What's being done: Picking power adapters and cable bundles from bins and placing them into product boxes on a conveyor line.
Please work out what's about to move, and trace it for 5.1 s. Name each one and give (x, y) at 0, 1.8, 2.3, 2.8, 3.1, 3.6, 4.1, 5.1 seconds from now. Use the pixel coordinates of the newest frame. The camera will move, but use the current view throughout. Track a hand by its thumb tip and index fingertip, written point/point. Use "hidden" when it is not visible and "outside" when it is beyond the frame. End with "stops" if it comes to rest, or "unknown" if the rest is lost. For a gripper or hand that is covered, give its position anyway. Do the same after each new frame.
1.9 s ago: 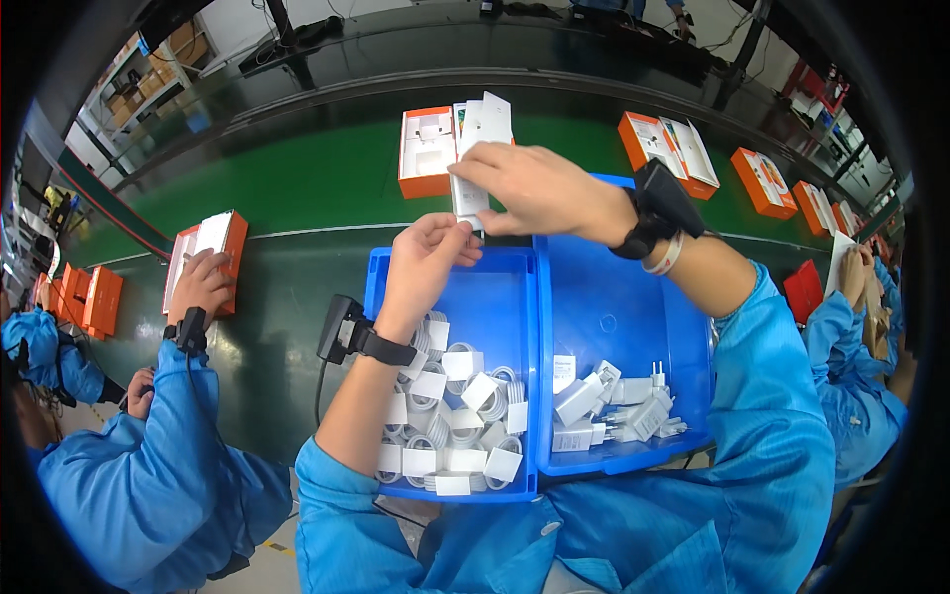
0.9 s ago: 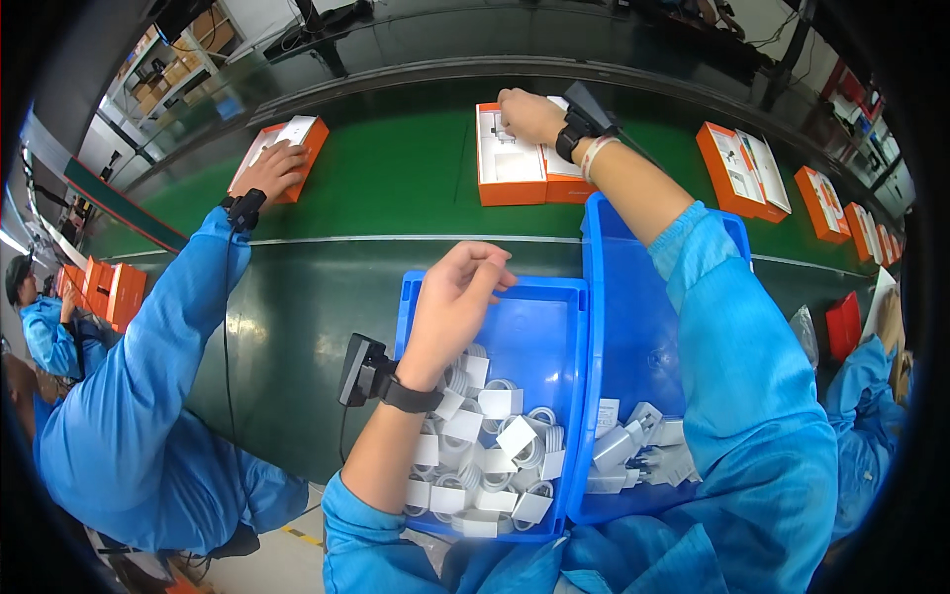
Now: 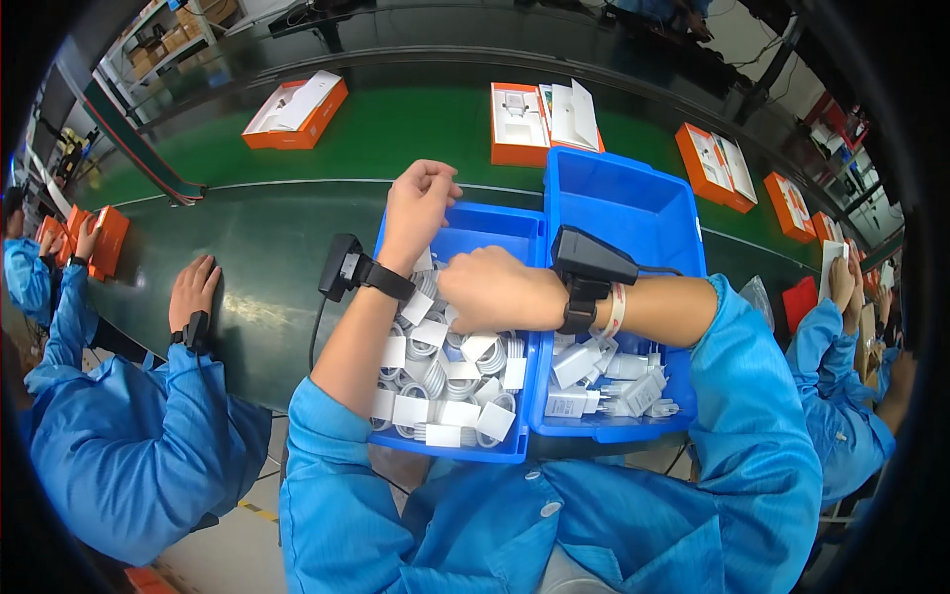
coiled white cable bundle: (457, 321) (580, 140) (595, 138) hidden hidden hidden hidden hidden
right hand: (468, 319)/(475, 302) (586, 159)/(586, 138) (613, 140)/(598, 130) (659, 308)/(650, 300) (640, 296)/(633, 286) (571, 274)/(561, 261) (557, 288)/(547, 270) (575, 380)/(580, 341)

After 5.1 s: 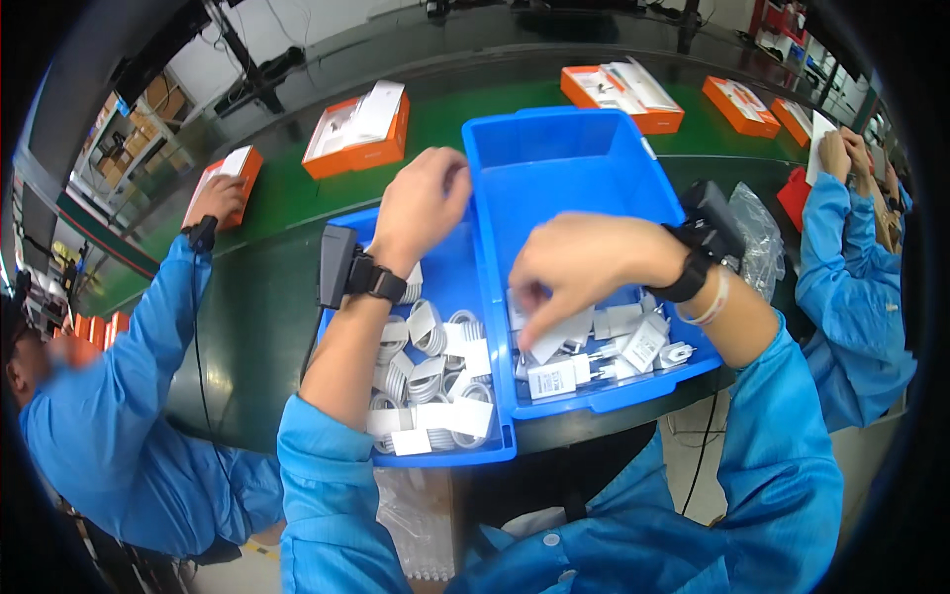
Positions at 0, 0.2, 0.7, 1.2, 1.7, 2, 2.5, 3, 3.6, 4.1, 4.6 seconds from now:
white power adapter: (561, 334) (561, 334) (561, 334) (561, 334) (561, 334) (561, 334) (561, 334) (561, 334) (565, 314) (560, 265) (555, 227)
left hand: (464, 171)/(460, 164) (503, 213)/(493, 195) (533, 284)/(523, 213) (522, 234)/(501, 194) (302, 119)/(321, 121) (283, 126)/(302, 128) (283, 126)/(303, 130) (334, 112)/(356, 128) (444, 216)/(431, 188) (441, 221)/(425, 201) (447, 218)/(433, 193)
right hand: (548, 341)/(541, 300) (458, 289)/(451, 231) (428, 348)/(392, 290) (397, 333)/(371, 279) (386, 326)/(372, 289) (386, 329)/(370, 295) (391, 327)/(364, 287) (408, 261)/(412, 231) (570, 329)/(559, 301) (558, 207)/(559, 190) (574, 239)/(544, 208)

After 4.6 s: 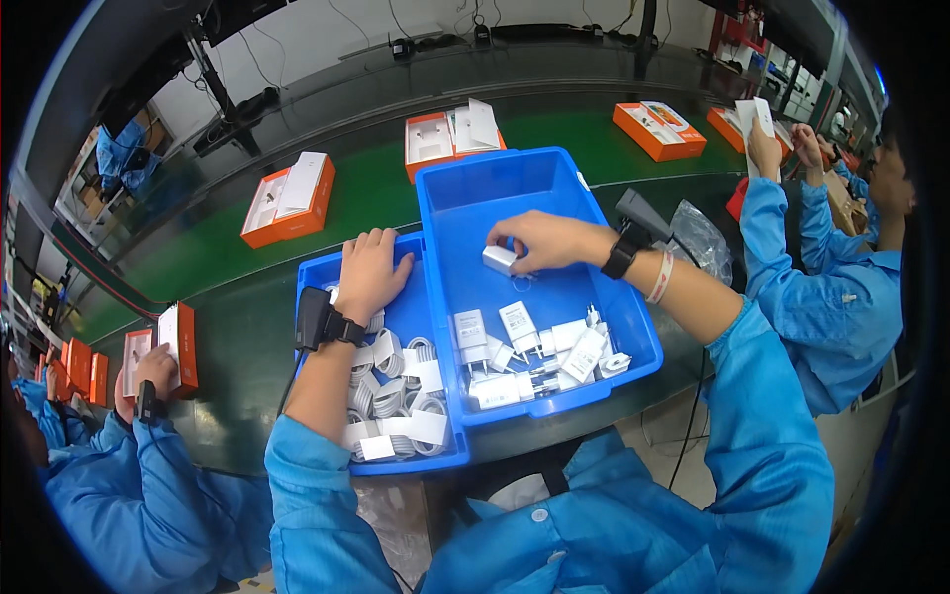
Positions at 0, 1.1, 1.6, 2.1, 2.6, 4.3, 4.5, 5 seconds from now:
white power adapter: (502, 260) (494, 184) (456, 98) (463, 116) (478, 111) hidden hidden hidden
coiled white cable bundle: (429, 371) (429, 371) (429, 371) (429, 371) (429, 371) (403, 223) (520, 109) (559, 130)
left hand: (407, 257)/(394, 236) (413, 264)/(397, 247) (405, 275)/(391, 259) (401, 276)/(387, 261) (400, 274)/(387, 260) (388, 270)/(377, 253) stops
right hand: (520, 269)/(492, 243) (519, 204)/(494, 175) (472, 102)/(458, 86) (476, 117)/(463, 106) (487, 116)/(475, 103) (437, 230)/(407, 208) (533, 121)/(517, 105) (576, 134)/(555, 127)

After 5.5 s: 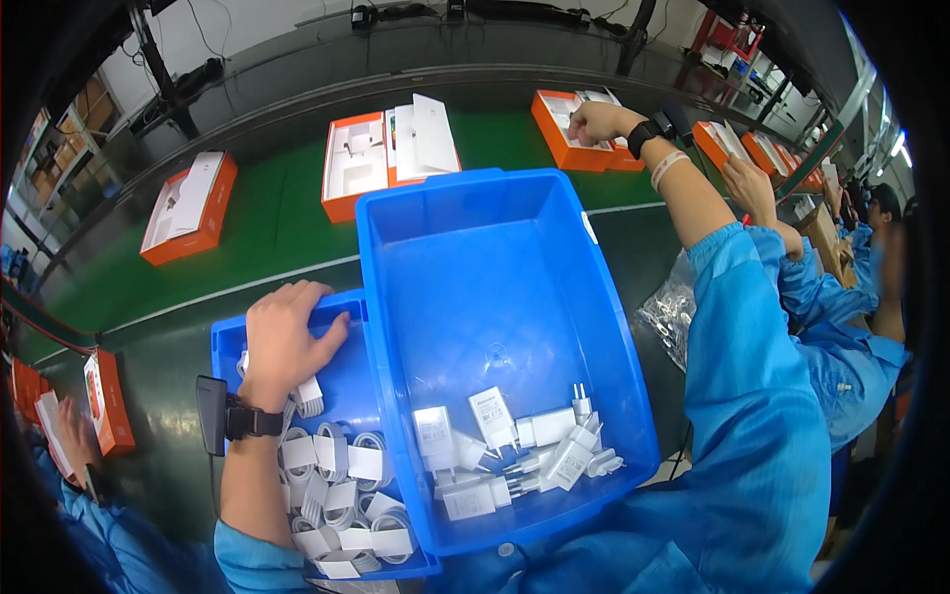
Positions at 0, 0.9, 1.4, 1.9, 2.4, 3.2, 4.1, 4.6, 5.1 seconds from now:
white power adapter: (493, 417) (493, 420) (460, 299) (428, 112) (430, 120) hidden hidden hidden hidden
coiled white cable bundle: (307, 395) (307, 395) (307, 395) (307, 395) (307, 395) (307, 375) (430, 143) (539, 137) (554, 145)
left hand: (339, 319)/(325, 300) (343, 309)/(324, 287) (346, 312)/(326, 295) (353, 315)/(333, 300) (352, 314)/(331, 299) (301, 264)/(308, 257) (286, 265)/(294, 265) stops
right hand: (590, 142)/(571, 134) (515, 422)/(496, 395) (491, 307)/(440, 257) (444, 114)/(418, 92) (442, 126)/(430, 117) (329, 380)/(331, 359) (450, 168)/(431, 132) (544, 153)/(535, 129) (566, 160)/(555, 141)

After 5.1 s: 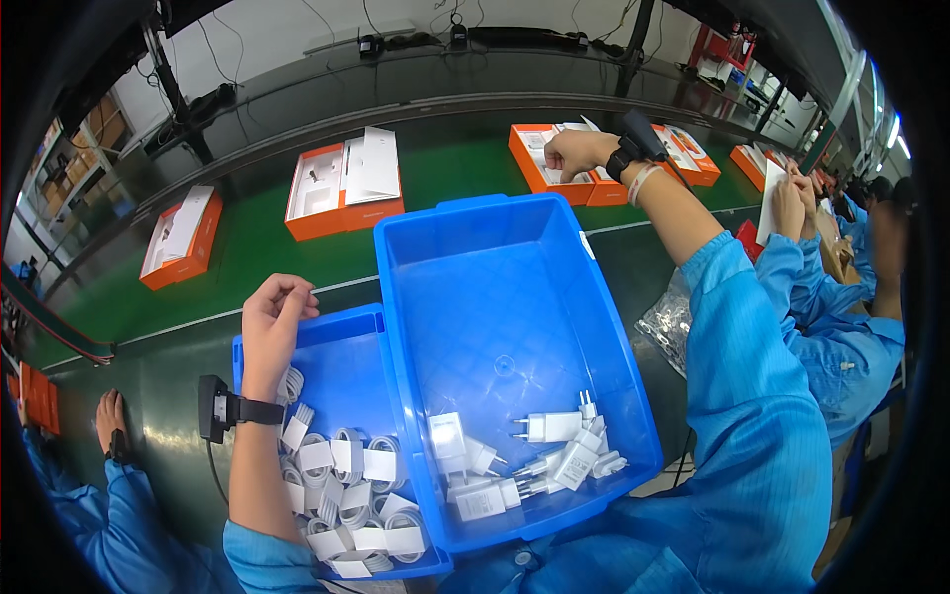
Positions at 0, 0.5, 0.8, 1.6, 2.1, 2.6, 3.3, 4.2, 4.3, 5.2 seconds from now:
white power adapter: (447, 440) (447, 440) (448, 436) (371, 135) (387, 141) (410, 148) hidden hidden hidden hidden
coiled white cable bundle: (347, 454) (347, 454) (347, 454) (347, 454) (347, 454) (347, 454) (345, 467) (321, 341) (365, 218) (506, 161)
left hand: (301, 286)/(308, 289) (306, 279)/(314, 283) (310, 277)/(320, 277) (315, 286)/(322, 287) (319, 296)/(324, 296) (319, 298)/(325, 297) (313, 276)/(322, 274) (307, 282)/(317, 282) stops
right hand: (567, 185)/(556, 167) (506, 177)/(497, 163) (474, 442)/(466, 404) (389, 146)/(368, 109) (400, 140)/(387, 125) (421, 151)/(410, 149) (358, 454)/(362, 439) (361, 347)/(342, 298) (392, 237)/(383, 194) (519, 174)/(505, 165)

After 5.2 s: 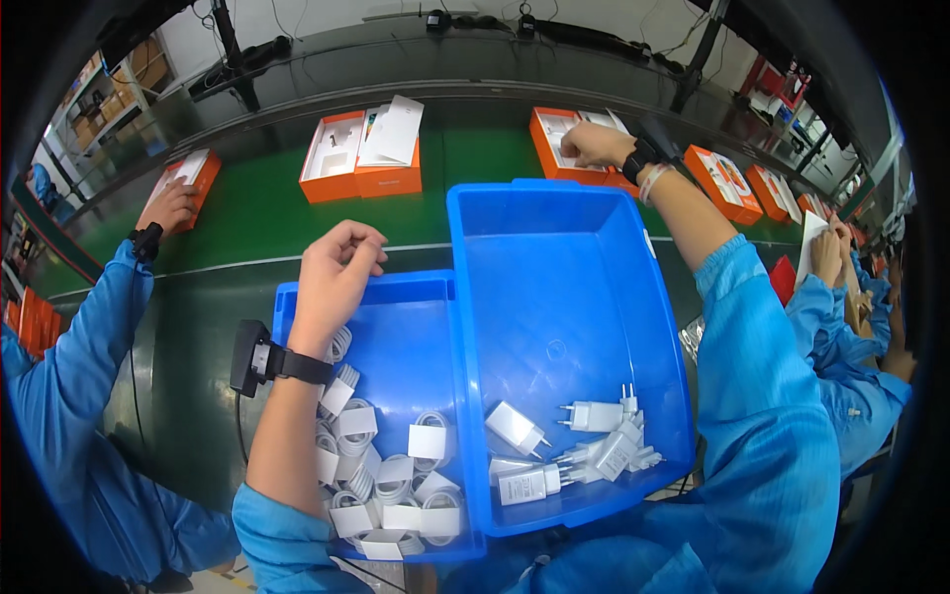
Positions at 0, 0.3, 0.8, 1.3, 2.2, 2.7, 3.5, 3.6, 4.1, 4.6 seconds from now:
white power adapter: (514, 428) (514, 428) (504, 417) (508, 365) (533, 359) (525, 54) (454, 119) (456, 119) (468, 121) hidden
left hand: (373, 240)/(381, 243) (370, 233)/(378, 234) (371, 232)/(380, 232) (375, 230)/(382, 234) (376, 233)/(384, 235) (391, 253)/(394, 254) (395, 265)/(395, 264) (395, 264)/(395, 266) (394, 267)/(393, 267) (388, 250)/(387, 246)
right hand: (582, 168)/(569, 157) (536, 208)/(525, 195) (505, 448)/(508, 399) (513, 362)/(491, 350) (552, 361)/(521, 328) (536, 63)/(515, 29) (463, 121)/(447, 105) (466, 121)/(450, 106) (477, 129)/(466, 118) (399, 340)/(398, 326)

